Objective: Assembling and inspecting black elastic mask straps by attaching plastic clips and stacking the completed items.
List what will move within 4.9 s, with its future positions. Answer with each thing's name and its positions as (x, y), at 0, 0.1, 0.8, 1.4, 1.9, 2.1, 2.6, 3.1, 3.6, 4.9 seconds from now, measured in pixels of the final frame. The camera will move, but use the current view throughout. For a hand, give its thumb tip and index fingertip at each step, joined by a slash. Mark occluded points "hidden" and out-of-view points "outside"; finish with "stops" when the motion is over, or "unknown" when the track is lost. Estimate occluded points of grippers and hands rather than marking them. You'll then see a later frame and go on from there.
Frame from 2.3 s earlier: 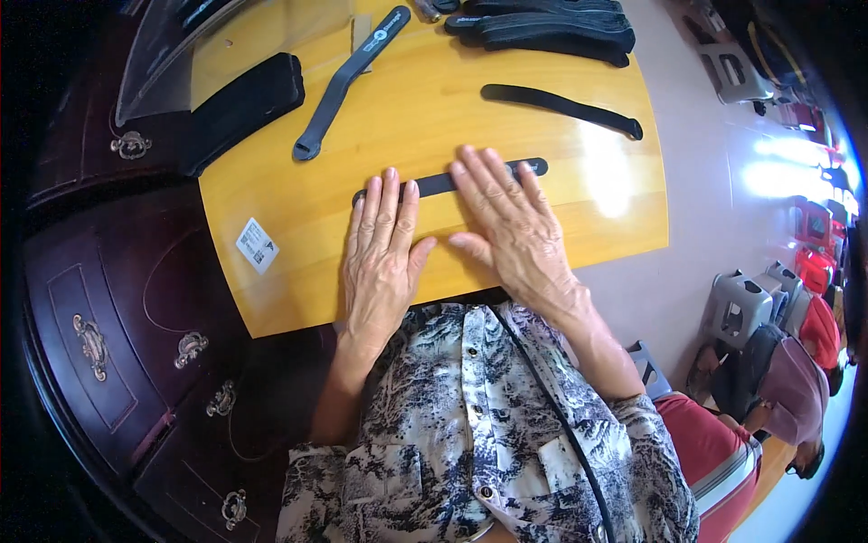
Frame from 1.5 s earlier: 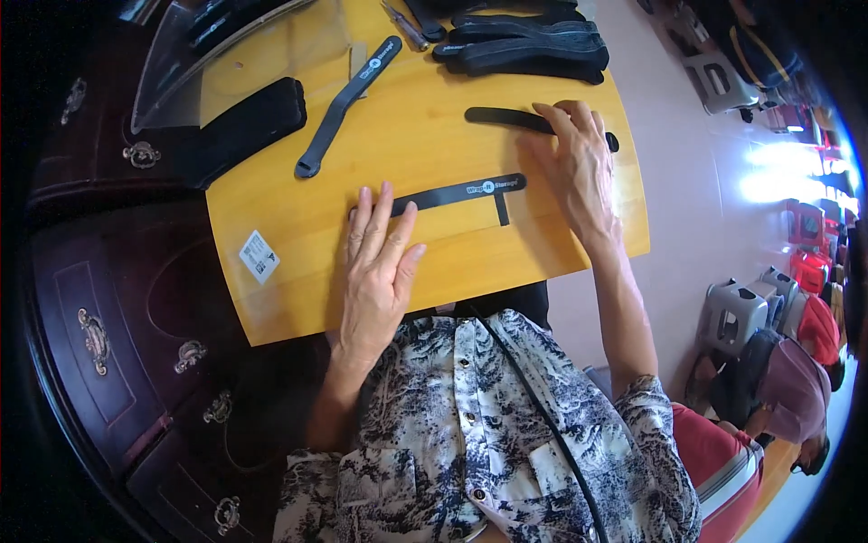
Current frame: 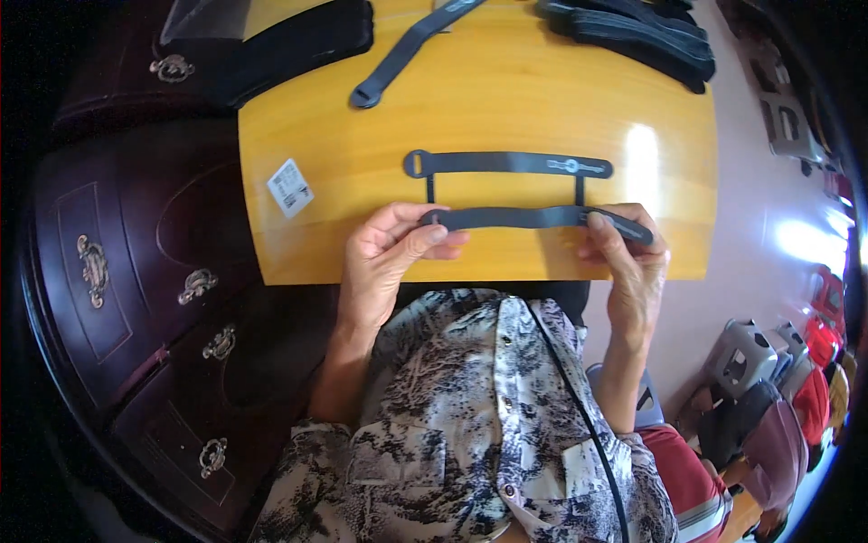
black hook-and-loop strap: (536, 217) (531, 214) (508, 190) (501, 186) (518, 189) (502, 186) (503, 188) (502, 190) (508, 195) (522, 196)
left hand: (432, 224)/(442, 214) (421, 212)/(436, 205) (407, 191)/(405, 181) (409, 185)/(406, 190) unknown
right hand: (596, 218)/(595, 218) (597, 218)/(594, 220) (620, 203)/(609, 189) (629, 192)/(614, 193) (633, 189)/(618, 200) (633, 191)/(621, 201) (633, 195)/(621, 202) (632, 197)/(619, 205) (627, 205)/(618, 212) (619, 206)/(623, 223)

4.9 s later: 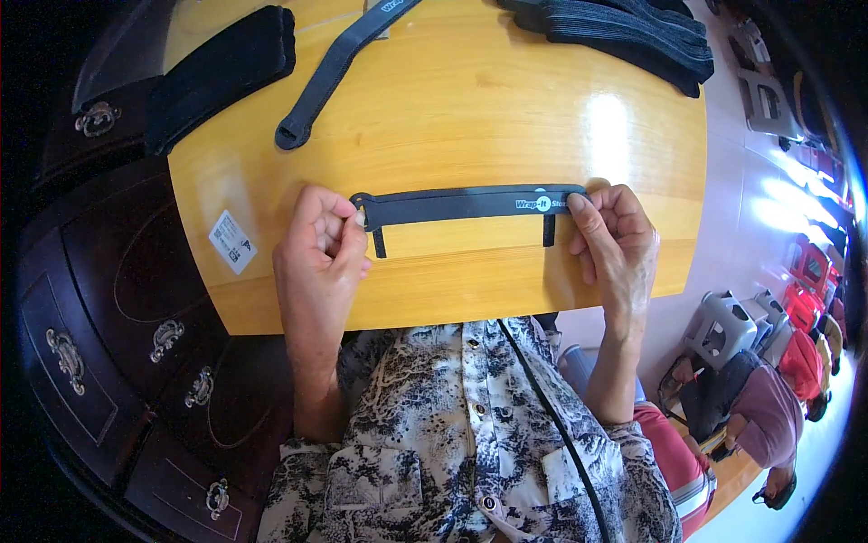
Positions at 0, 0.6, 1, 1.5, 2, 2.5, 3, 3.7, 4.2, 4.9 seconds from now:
black hook-and-loop strap: (468, 206) (465, 205) (467, 186) (441, 190) (469, 185) stops
thin bundle of black straps: (339, 54) (339, 54) (339, 54) (339, 54) (339, 54) (339, 54) (385, 50) (461, 116) stops
left hand: (355, 219)/(349, 217) (359, 212)/(353, 213) (352, 203)/(350, 203) (440, 236)/(425, 162) (445, 247)/(427, 164) (409, 235)/(377, 165) (347, 141)/(313, 109) (422, 221)/(415, 174) (441, 222)/(442, 180) (441, 227)/(444, 184)
right hand: (577, 198)/(582, 214) (581, 187)/(603, 208) (580, 177)/(602, 195) (445, 247)/(464, 159) (517, 217)/(545, 147) (502, 218)/(521, 144) (430, 184)/(426, 146) (461, 224)/(464, 207) (470, 227)/(472, 211) (475, 229)/(478, 217)

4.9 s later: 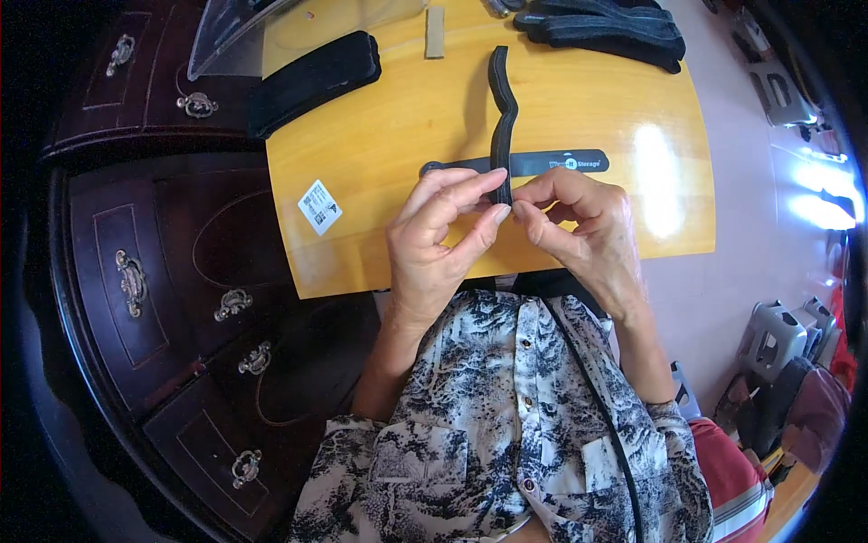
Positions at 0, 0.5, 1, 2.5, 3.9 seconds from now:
thin bundle of black straps: (506, 122) (504, 123) (505, 121) (466, 156) (461, 133)
black hook-and-loop strap: hidden hidden (486, 178) (736, 142) (595, 91)
left hand: (496, 214)/(497, 173) (494, 210)/(482, 169) (458, 183)/(456, 164) (419, 261)/(414, 267) (434, 222)/(438, 206)
right hand: (523, 210)/(526, 202) (512, 205)/(523, 203) (494, 180)/(502, 180) (765, 110)/(748, 96) (466, 228)/(464, 205)

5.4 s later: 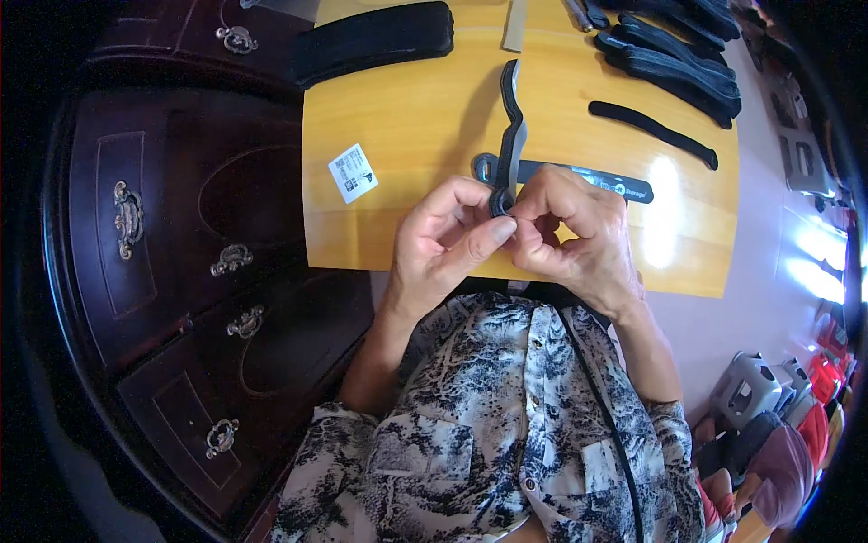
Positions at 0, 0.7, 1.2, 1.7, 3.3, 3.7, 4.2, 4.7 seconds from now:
thin bundle of black straps: (514, 136) (504, 133) (504, 158) (518, 84) (464, 63) stops
black hook-and-loop strap: hidden (499, 187) (512, 142) (814, 327) (547, 223) (556, 220) (555, 232) (564, 217)
left hand: (507, 227)/(497, 207) (481, 198)/(484, 187) (471, 231)/(474, 223) (451, 143)/(459, 142) (453, 198)/(460, 193) (461, 207)/(469, 207) (446, 224)/(463, 218) (458, 212)/(463, 199)
right hand: (515, 228)/(538, 223) (501, 202)/(504, 146) (555, 108)/(528, 90) unknown

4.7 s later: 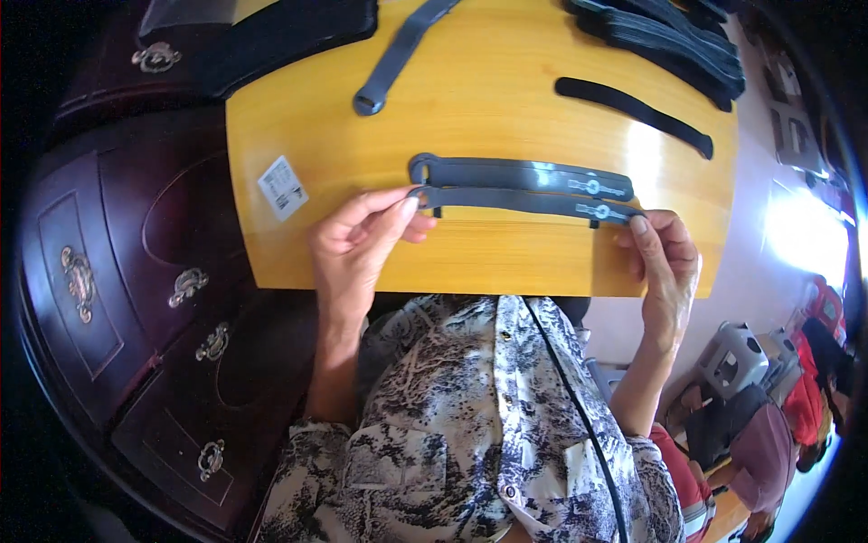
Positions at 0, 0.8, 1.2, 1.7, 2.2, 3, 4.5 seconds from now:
black hook-and-loop strap: (526, 201) (518, 198) (519, 196) (519, 196) (518, 196) (525, 197) (519, 175)
left hand: (408, 206)/(413, 190) (416, 195)/(413, 190) (417, 192)/(413, 197) (418, 189)/(411, 198) (417, 190)/(408, 200) (418, 192)/(408, 201) (450, 200)/(445, 189)
right hand: (638, 219)/(633, 225) (641, 218)/(638, 231) (642, 219)/(638, 234) (641, 218)/(638, 231) (635, 215)/(631, 225) (631, 209)/(630, 224) (575, 192)/(586, 195)

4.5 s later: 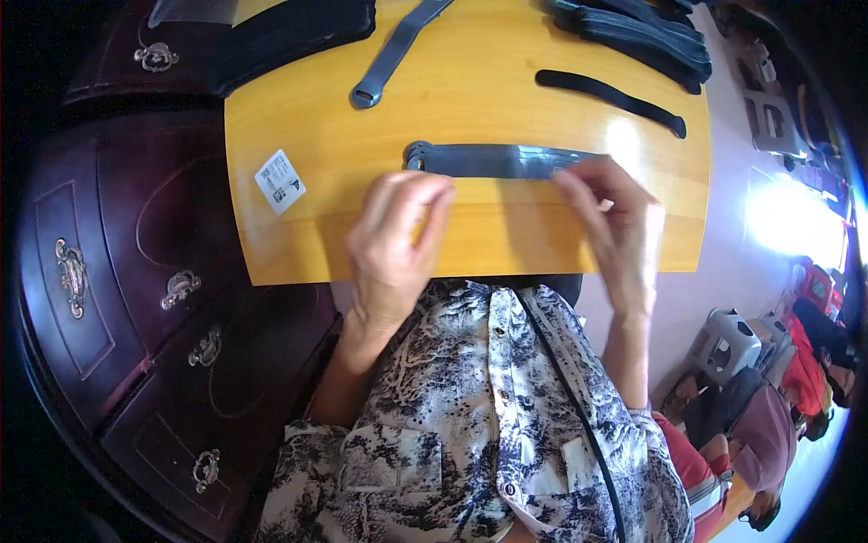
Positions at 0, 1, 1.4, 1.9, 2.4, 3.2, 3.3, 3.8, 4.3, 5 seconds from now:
black hook-and-loop strap: (614, 95) (625, 99) (660, 99) (602, 249) (550, 206) (495, 183) stops
left hand: (444, 189)/(438, 178) (470, 165)/(449, 161) (511, 193)/(500, 192) (506, 236)/(501, 222) (427, 222)/(434, 217) (399, 195)/(396, 180) (399, 193)/(395, 180) (401, 196)/(395, 188) (404, 196)/(398, 194) (407, 197)/(396, 204)
right hand: (564, 177)/(574, 181) (661, 122)/(671, 108) (659, 150)/(660, 143) (553, 224)/(563, 217) (609, 213)/(609, 209) (616, 210)/(608, 207) (619, 208)/(609, 205) (623, 205)/(617, 213) stops

